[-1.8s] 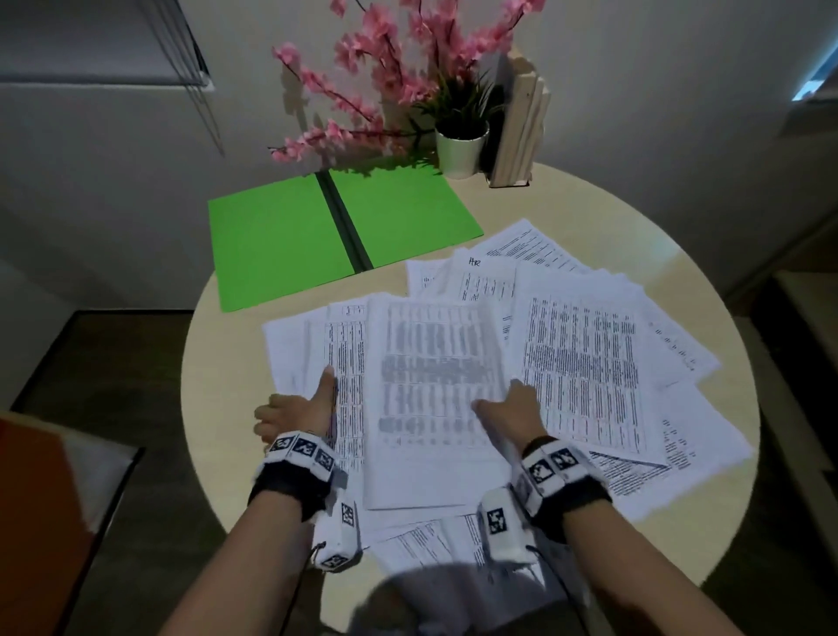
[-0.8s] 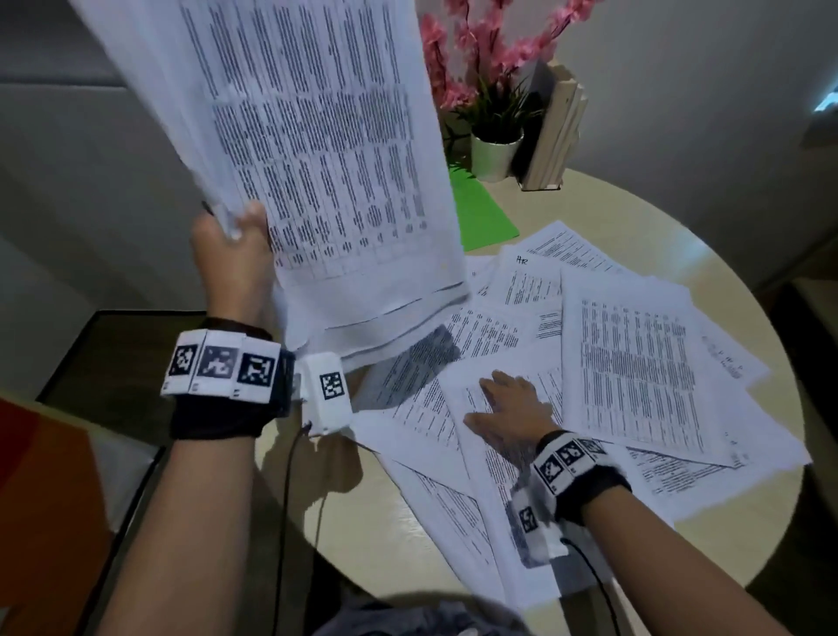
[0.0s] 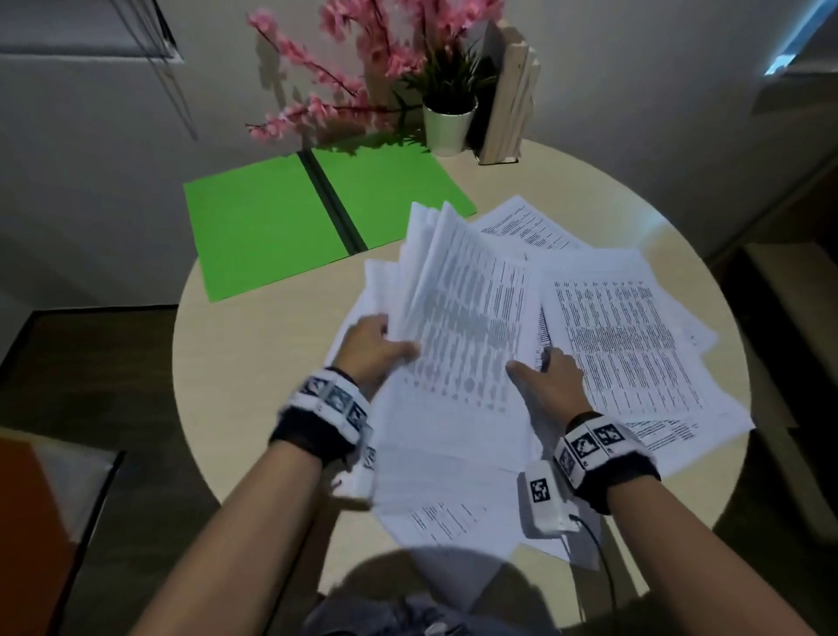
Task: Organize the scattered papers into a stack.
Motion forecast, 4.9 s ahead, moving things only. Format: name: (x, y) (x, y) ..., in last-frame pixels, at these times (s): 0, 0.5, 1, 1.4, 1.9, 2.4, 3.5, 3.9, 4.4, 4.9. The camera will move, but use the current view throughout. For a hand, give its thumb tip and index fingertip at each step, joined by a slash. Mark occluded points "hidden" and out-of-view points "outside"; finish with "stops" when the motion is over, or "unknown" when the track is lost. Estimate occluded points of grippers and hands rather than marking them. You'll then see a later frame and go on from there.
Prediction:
stack of printed papers: (458, 341) (400, 337) (442, 161) (398, 289) (309, 371) (292, 367) stops
bunch of printed sheets: (618, 341) (618, 341) (618, 341) (618, 341) (618, 341) (615, 327) (533, 278) (535, 259) (701, 117) (538, 276)
left hand: (422, 344)/(406, 330) (367, 346)/(335, 351) (326, 218)/(324, 202) (378, 312)/(359, 295) (250, 346)/(233, 349) (455, 339)/(441, 340) (453, 288)/(420, 299) (469, 265)/(423, 275) (512, 179)/(472, 171) (457, 271)/(453, 260)
right hand: (506, 360)/(523, 365) (442, 375)/(433, 366) (487, 274)/(512, 225) (442, 310)/(454, 281) (389, 409)/(390, 399) (567, 381)/(593, 353) (552, 313)/(594, 329) (549, 310)/(551, 305) (656, 187)/(667, 162) (544, 269)/(555, 251)

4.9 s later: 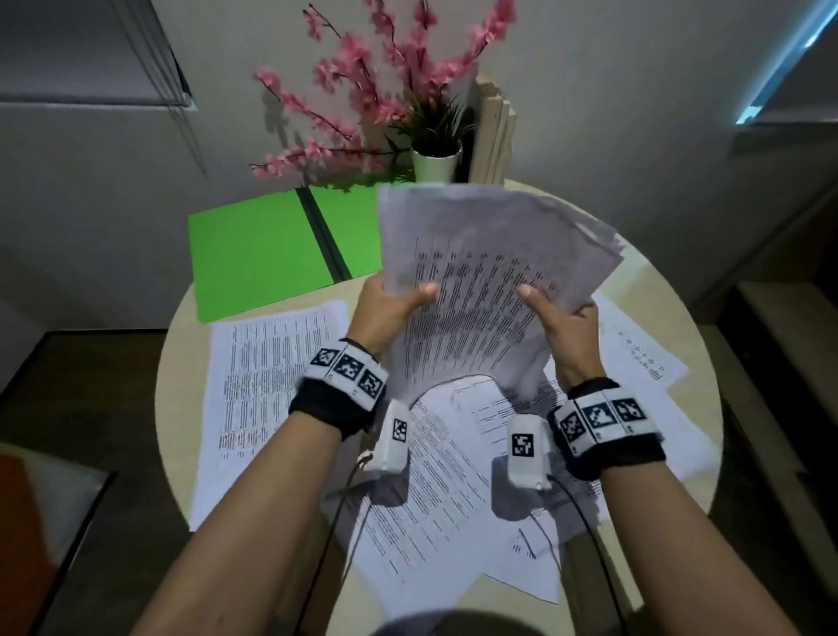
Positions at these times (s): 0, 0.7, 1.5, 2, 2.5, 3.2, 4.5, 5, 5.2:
stack of printed papers: (262, 393) (303, 387) (274, 380) (327, 390) (316, 391) stops
bunch of printed sheets: hidden (574, 416) (574, 416) (574, 416) (549, 421) (521, 415) (519, 295) (523, 304) (527, 298)
left hand: (434, 288)/(431, 278) (261, 354)/(226, 366) (345, 379)/(328, 364) (386, 381)/(365, 370) (459, 397)/(460, 407) (391, 345)/(391, 346) (458, 288)/(422, 284) unknown
right hand: (515, 289)/(529, 274) (366, 398)/(390, 374) (485, 388)/(481, 398) (437, 360)/(423, 362) (544, 413)/(526, 336) (563, 417)/(585, 414) (582, 372)/(622, 375) (576, 314)/(586, 341) (548, 343)/(555, 344)

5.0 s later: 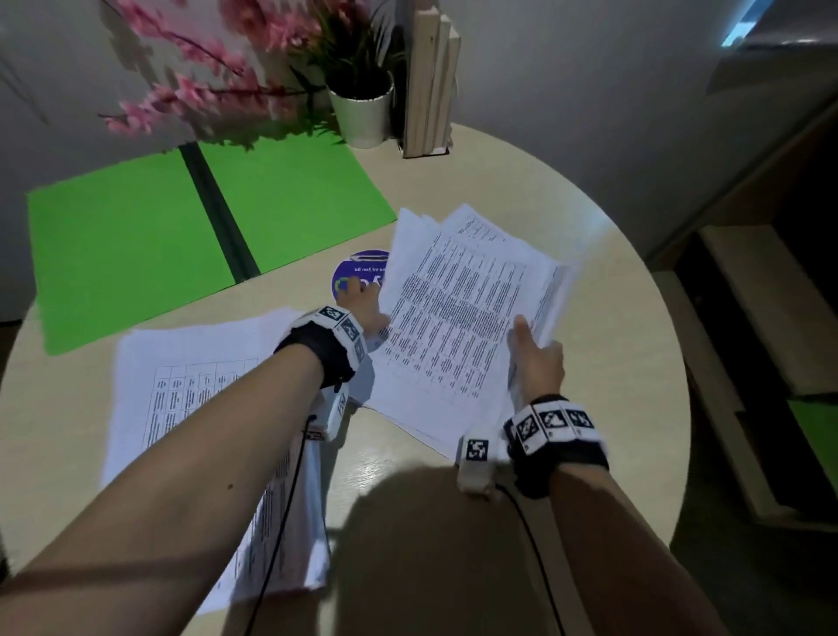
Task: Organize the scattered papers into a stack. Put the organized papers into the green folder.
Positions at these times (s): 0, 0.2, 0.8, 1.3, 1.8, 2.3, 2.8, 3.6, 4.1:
stack of printed papers: (209, 433) (209, 433) (209, 433) (209, 433) (251, 422) (278, 416) (259, 393) (316, 389) (316, 388)
bunch of printed sheets: (452, 321) (450, 331) (422, 459) (165, 425) hidden hidden hidden hidden hidden
right hand: (518, 320)/(532, 345) (486, 359)/(494, 361) (488, 391)/(504, 327) (357, 397)/(367, 364) (306, 460)/(303, 424) (323, 479)/(395, 343) (302, 409)/(321, 370) (397, 384)/(473, 298) (376, 415)/(398, 357)

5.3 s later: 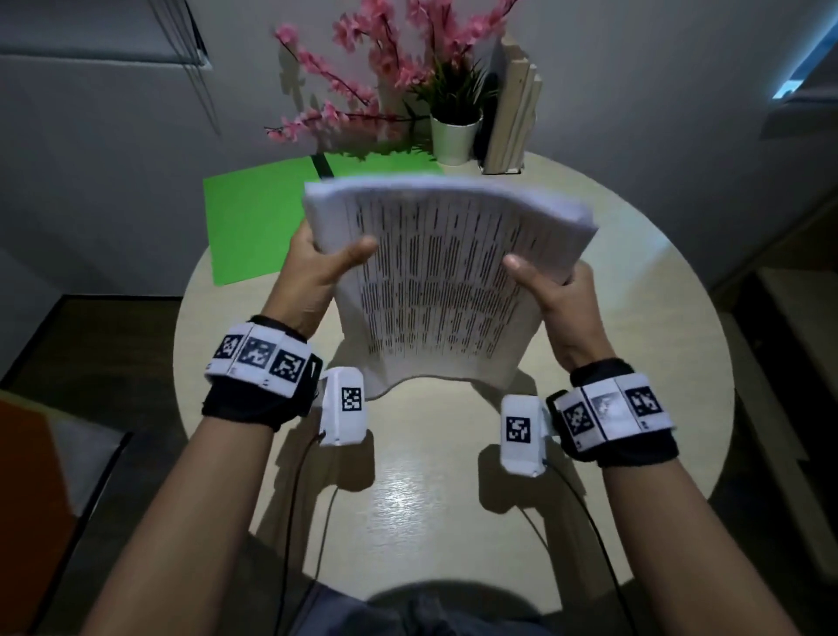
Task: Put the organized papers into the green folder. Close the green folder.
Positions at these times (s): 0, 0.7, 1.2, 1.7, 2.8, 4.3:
green folder: (281, 207) (281, 207) (313, 207) (349, 285) (344, 406) (448, 393)
stack of printed papers: (443, 282) (432, 115) (433, 98) (435, 210) (436, 394) hidden
left hand: (385, 241)/(372, 224) (349, 113)/(383, 147) (354, 230)/(342, 232) (361, 324)/(360, 320) (324, 410)/(321, 412) (384, 418)/(348, 408)
right hand: (499, 263)/(506, 247) (495, 183)/(493, 189) (468, 157)/(472, 166) (477, 246)/(479, 253) (489, 409)/(517, 374) (516, 446)/(530, 431)

